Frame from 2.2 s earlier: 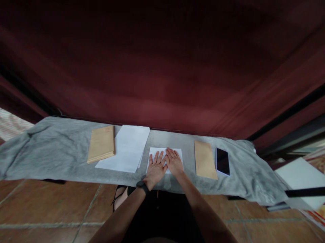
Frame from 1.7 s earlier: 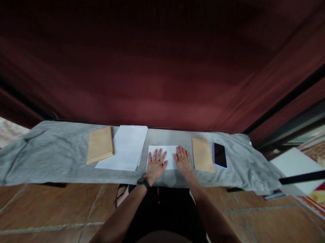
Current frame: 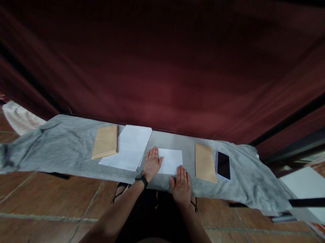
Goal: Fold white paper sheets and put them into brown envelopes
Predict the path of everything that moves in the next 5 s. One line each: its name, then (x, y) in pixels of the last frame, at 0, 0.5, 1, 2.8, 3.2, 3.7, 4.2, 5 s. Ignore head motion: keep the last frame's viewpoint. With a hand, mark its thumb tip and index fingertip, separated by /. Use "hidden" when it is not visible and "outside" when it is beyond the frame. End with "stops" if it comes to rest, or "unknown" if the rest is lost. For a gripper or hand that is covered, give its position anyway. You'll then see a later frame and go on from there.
folded white paper sheet: (166, 161) (165, 161) (168, 151) (169, 169) (169, 172) (169, 172) (186, 158) (171, 167)
left hand: (161, 159)/(158, 150) (153, 162)/(150, 159) (153, 154)/(157, 152) (155, 175)/(166, 170) (166, 170)/(172, 164) (171, 164)/(172, 156) (149, 162)/(152, 158) (154, 173)/(155, 163)
right hand: (172, 179)/(179, 168) (172, 179)/(178, 168) (175, 164)/(171, 160) (185, 181)/(176, 168) (179, 191)/(173, 176) (180, 192)/(173, 176) (186, 171)/(179, 169) (186, 176)/(187, 170)

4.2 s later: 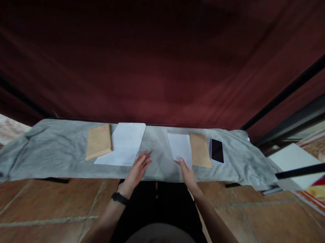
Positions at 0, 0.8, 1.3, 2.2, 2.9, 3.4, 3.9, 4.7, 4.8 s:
folded white paper sheet: (180, 148) (167, 158) (166, 159) (166, 158) (166, 157) (168, 158) (164, 158) stops
left hand: (144, 156)/(147, 153) (150, 166)/(151, 157) (168, 168)/(170, 157) (172, 160)/(172, 150) (168, 158)/(169, 150) (166, 156)/(162, 147) (159, 159)/(155, 149) (170, 182)/(172, 171) (170, 183)/(173, 170)
right hand: (181, 160)/(175, 160) (181, 165)/(182, 160) (168, 163)/(168, 156) (178, 165)/(181, 156) (171, 155)/(173, 148) (175, 157)/(179, 149) (175, 158)/(179, 149) (163, 159)/(159, 153) (163, 156)/(161, 150)

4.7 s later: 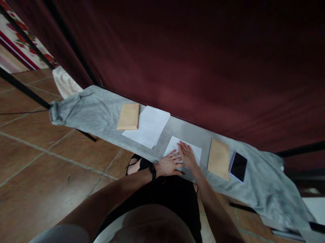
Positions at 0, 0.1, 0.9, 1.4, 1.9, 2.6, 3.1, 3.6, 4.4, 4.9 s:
left hand: (182, 175)/(186, 166) (182, 176)/(187, 166) (183, 168)/(188, 160) (193, 155)/(195, 147) (197, 161)/(202, 158) (183, 165)/(186, 154) (170, 159)/(169, 147) (171, 159)/(172, 149) (164, 157)/(165, 145) (169, 155)/(175, 153)
right hand: (180, 151)/(177, 145) (181, 149)/(179, 142) (186, 173)/(188, 162) (186, 173)/(186, 163) (185, 173)/(186, 163) (186, 173)/(187, 163) (195, 171)/(196, 163) (197, 160)/(197, 162) (182, 167)/(178, 165) (195, 171)/(192, 163)

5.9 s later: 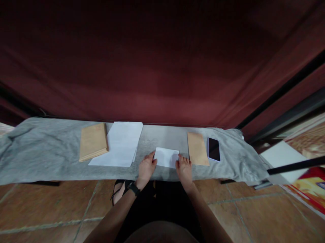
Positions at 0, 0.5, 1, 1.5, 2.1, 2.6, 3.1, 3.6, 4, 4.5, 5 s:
left hand: (154, 160)/(154, 152) (166, 162)/(168, 153) (160, 159)/(157, 150) (177, 161)/(176, 153) (167, 162)/(165, 151) (168, 162)/(165, 152) (164, 165)/(163, 154) (165, 174)/(169, 165) (165, 173)/(168, 163) (169, 169)/(170, 160) (177, 160)/(179, 153)
right hand: (179, 162)/(178, 156) (169, 163)/(172, 155) (175, 164)/(177, 155) (177, 165)/(177, 156) (171, 162)/(172, 153) (174, 161)/(176, 153) (175, 162)/(178, 153) (176, 163)/(178, 154) (174, 168)/(174, 159) (173, 176)/(174, 164) (174, 175)/(174, 166)

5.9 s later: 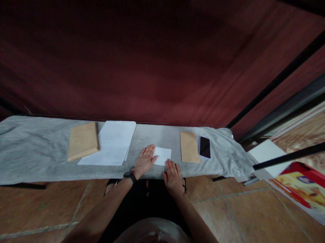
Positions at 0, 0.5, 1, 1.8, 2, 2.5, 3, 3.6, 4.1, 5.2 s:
left hand: (156, 157)/(155, 148) (149, 159)/(148, 153) (150, 155)/(151, 154) (150, 159)/(148, 146) (148, 157)/(149, 144) (157, 164)/(158, 155) (152, 166)/(151, 155) (162, 165)/(163, 155) (156, 160)/(155, 149) (150, 157)/(147, 148)
right hand: (165, 173)/(166, 162) (165, 172)/(166, 163) (164, 169)/(165, 160) (169, 159)/(169, 158) (168, 161)/(170, 156) (168, 162)/(167, 158) (159, 166)/(162, 156) (165, 165)/(165, 155) (163, 162)/(164, 154) (164, 157)/(166, 149)

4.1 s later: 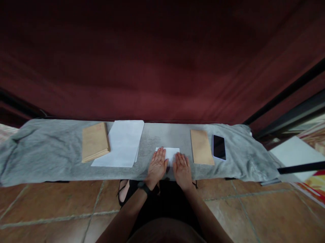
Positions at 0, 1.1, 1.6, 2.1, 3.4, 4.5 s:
left hand: (166, 161)/(165, 150) (160, 158)/(156, 148) (164, 171)/(166, 160) (158, 171)/(156, 159) (159, 158)/(156, 148) (158, 167)/(157, 156)
right hand: (174, 163)/(175, 155) (174, 158)/(176, 149) (167, 166)/(166, 156) (176, 171)/(177, 160) (175, 158)/(176, 149) (177, 167)/(178, 156)

